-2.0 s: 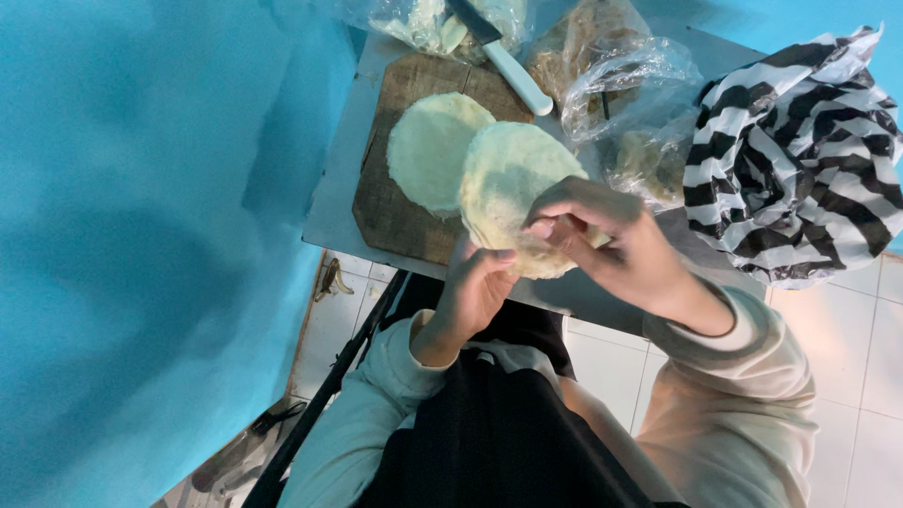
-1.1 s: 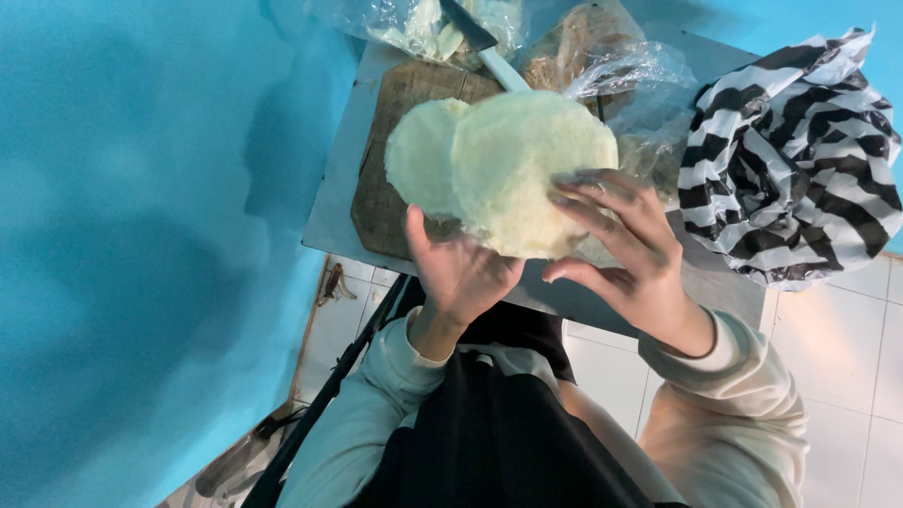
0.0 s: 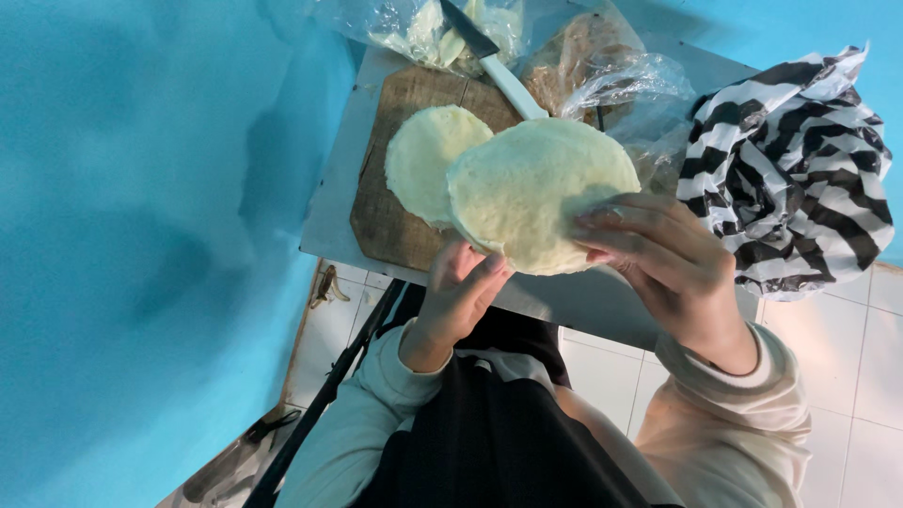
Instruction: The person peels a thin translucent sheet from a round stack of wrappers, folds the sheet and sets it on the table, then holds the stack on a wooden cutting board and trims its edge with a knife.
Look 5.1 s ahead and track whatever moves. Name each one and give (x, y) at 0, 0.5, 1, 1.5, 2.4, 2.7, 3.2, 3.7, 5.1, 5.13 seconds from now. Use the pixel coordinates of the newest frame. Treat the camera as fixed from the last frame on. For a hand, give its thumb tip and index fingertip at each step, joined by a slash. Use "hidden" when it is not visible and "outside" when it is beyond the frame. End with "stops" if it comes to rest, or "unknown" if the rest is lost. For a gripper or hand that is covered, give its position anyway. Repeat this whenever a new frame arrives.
thick stack of round wrappers: (542, 193) (532, 183) (525, 200) (518, 206) (531, 209) (544, 225) (550, 226) (532, 214) (544, 198) (544, 197)
thin translucent wrapper sheet: hidden hidden (527, 191) (520, 198) (535, 192) (544, 189) (544, 179) (512, 169) (571, 77) (570, 76)
left hand: (496, 259)/(507, 225) (466, 241)/(491, 214) (524, 270)/(520, 212) (532, 268)/(530, 216) (535, 269)/(537, 230) (537, 274)/(541, 237) (529, 269)/(524, 215) (494, 223)/(504, 230) (509, 239)/(513, 220) (508, 240)/(512, 221)
right hand: (591, 260)/(588, 230) (556, 275)/(557, 243) (563, 263)/(553, 236) (561, 238)/(552, 222) (568, 220)/(574, 200) (580, 198)/(591, 179) (564, 164)/(567, 143) (529, 135)/(531, 121) outside outside

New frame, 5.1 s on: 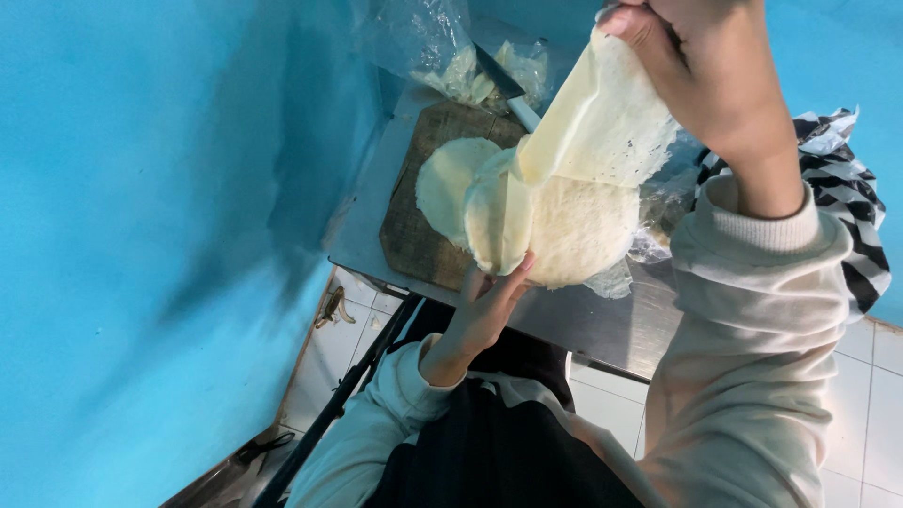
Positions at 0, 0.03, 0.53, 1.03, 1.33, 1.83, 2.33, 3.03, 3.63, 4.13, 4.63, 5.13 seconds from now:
thick stack of round wrappers: (560, 229) (560, 228) (562, 225) (370, 208) (327, 210) (367, 206) (444, 196) (466, 203) (464, 207) (467, 201) (461, 209) (451, 199)
thin translucent wrapper sheet: (600, 120) (599, 119) (591, 87) (585, 62) (475, 204) (494, 198) (490, 182) (483, 153) stops
thin translucent wrapper sheet: hidden hidden hidden hidden hidden hidden hidden (468, 197) (469, 201) (469, 195) (485, 191) (474, 172)
left hand: (525, 265)/(529, 248) (524, 266)/(528, 249) (528, 272)/(536, 252) (358, 256)/(335, 215) (315, 257)/(292, 219) (352, 250)/(331, 212) (412, 239)/(424, 201) (474, 258)/(470, 220) (475, 248)/(477, 220) (501, 261)/(500, 238) (479, 250)/(471, 204) (483, 239)/(477, 208)

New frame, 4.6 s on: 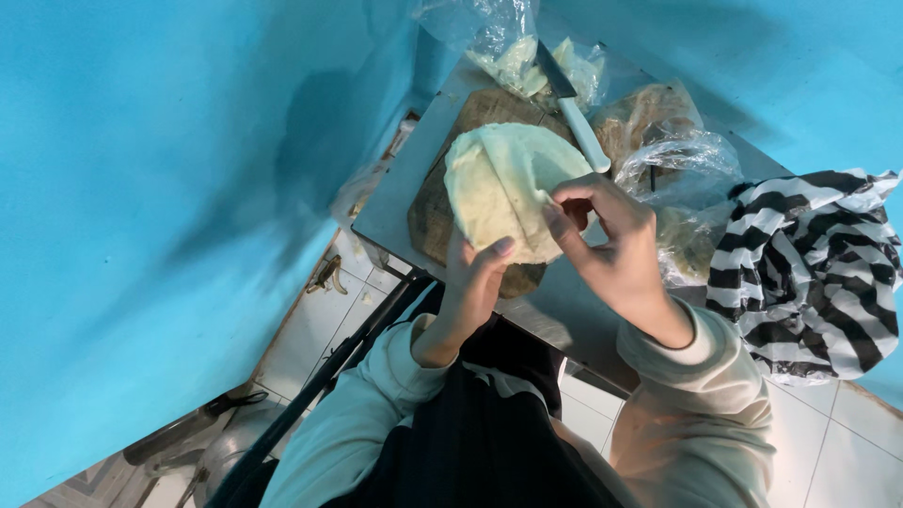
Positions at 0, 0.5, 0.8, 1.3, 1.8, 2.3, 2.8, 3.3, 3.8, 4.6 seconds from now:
thick stack of round wrappers: (497, 198) (484, 186) (479, 182) (478, 189) (465, 194) (384, 194) (390, 190) (386, 190) (389, 189) (413, 190)
thin translucent wrapper sheet: (529, 183) (522, 162) (530, 168) (547, 158) (586, 143) (633, 87) (580, 119) (515, 154) (507, 178) (502, 178)
left hand: (509, 242)/(506, 194) (511, 231)/(507, 199) (485, 224)/(472, 190) (449, 229)/(441, 192) (422, 228)/(433, 189) (351, 237)/(350, 193) (355, 230)/(353, 189) (350, 233)/(350, 190) (349, 231)/(353, 188) (370, 232)/(373, 186)
right hand: (553, 215)/(558, 202) (510, 213)/(529, 188) (542, 159)/(547, 180) (578, 118)/(578, 117) (635, 71)/(635, 82) (659, 43)/(659, 57) (582, 81)/(589, 81) (484, 176)/(490, 163) (497, 177)/(503, 166) (544, 236)/(523, 206)

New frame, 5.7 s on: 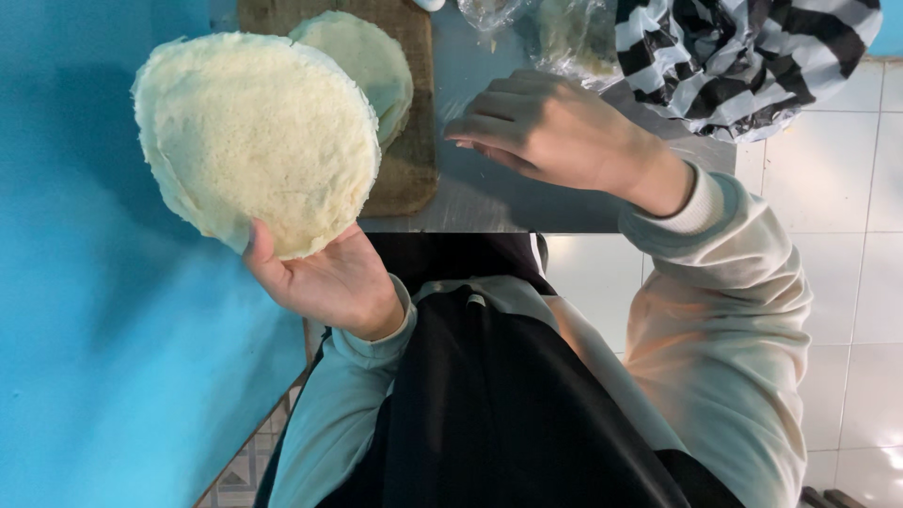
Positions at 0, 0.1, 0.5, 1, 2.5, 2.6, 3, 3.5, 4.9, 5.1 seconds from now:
thick stack of round wrappers: (257, 144) (248, 152) (241, 156) (171, 181) outside outside (719, 6) (703, 16) hidden hidden
small pile of round wrappers: (384, 87) (384, 87) (384, 87) (384, 87) (351, 94) (351, 95) (339, 92) (332, 88) (334, 81) (334, 80)
black and white striped plastic bag: (741, 59) (741, 59) (741, 59) (741, 59) (741, 59) (741, 59) (741, 59) (746, 25) hidden hidden
left hand: (249, 232)/(230, 162) (239, 240)/(221, 172) (237, 236)/(223, 172) (173, 260)/(159, 185) (344, 58)/(303, 12) (343, 60)/(304, 17) (330, 50)/(298, 21) (324, 33)/(293, 6) (339, 35)/outside (341, 29)/outside
right hand: (476, 151)/(457, 131) (467, 150)/(444, 129) (463, 109)/(445, 77) (399, 22)/outside unknown

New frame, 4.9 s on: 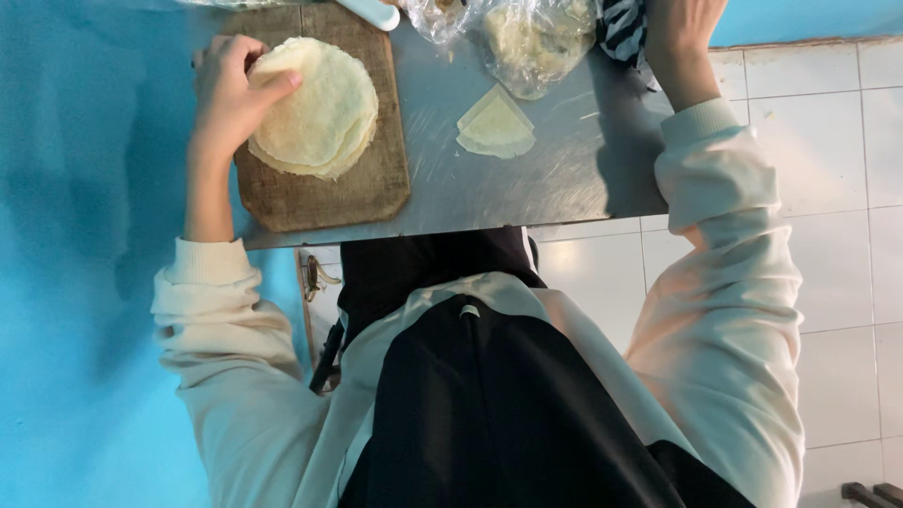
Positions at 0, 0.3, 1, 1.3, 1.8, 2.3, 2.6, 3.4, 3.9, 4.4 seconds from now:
left hand: (314, 67)/(276, 32) (314, 62)/(285, 24) (307, 82)/(293, 62) (306, 93)/(298, 80) (305, 97)/(297, 85) (308, 91)/(305, 69) (309, 88)/(307, 64) (321, 77)/(311, 73) (325, 72)/(324, 49) (318, 56)/(288, 12)

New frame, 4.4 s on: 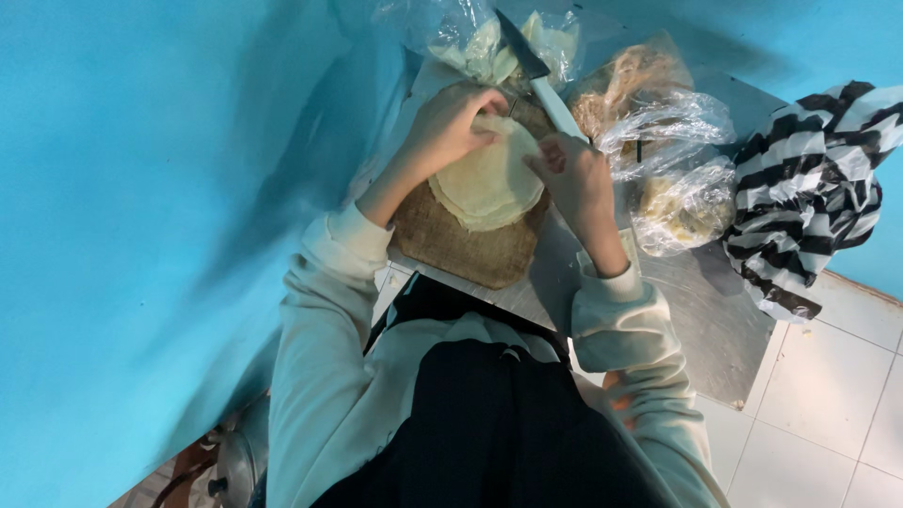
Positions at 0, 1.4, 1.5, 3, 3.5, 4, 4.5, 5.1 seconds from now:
white-handled knife: (540, 82) (580, 155) (561, 169) (521, 198) (524, 206) (534, 212) (533, 212) (529, 206)
left hand: (509, 133)/(507, 94) (511, 238)/(494, 190) (509, 241)/(491, 194) (489, 214)/(503, 112) stops
right hand: (528, 152)/(545, 139) (588, 186)/(603, 165) (587, 201)/(598, 175) (554, 225)/(558, 200) (557, 231)/(561, 202) (574, 240)/(583, 224) (570, 242)/(581, 223) (565, 236)/(575, 217)

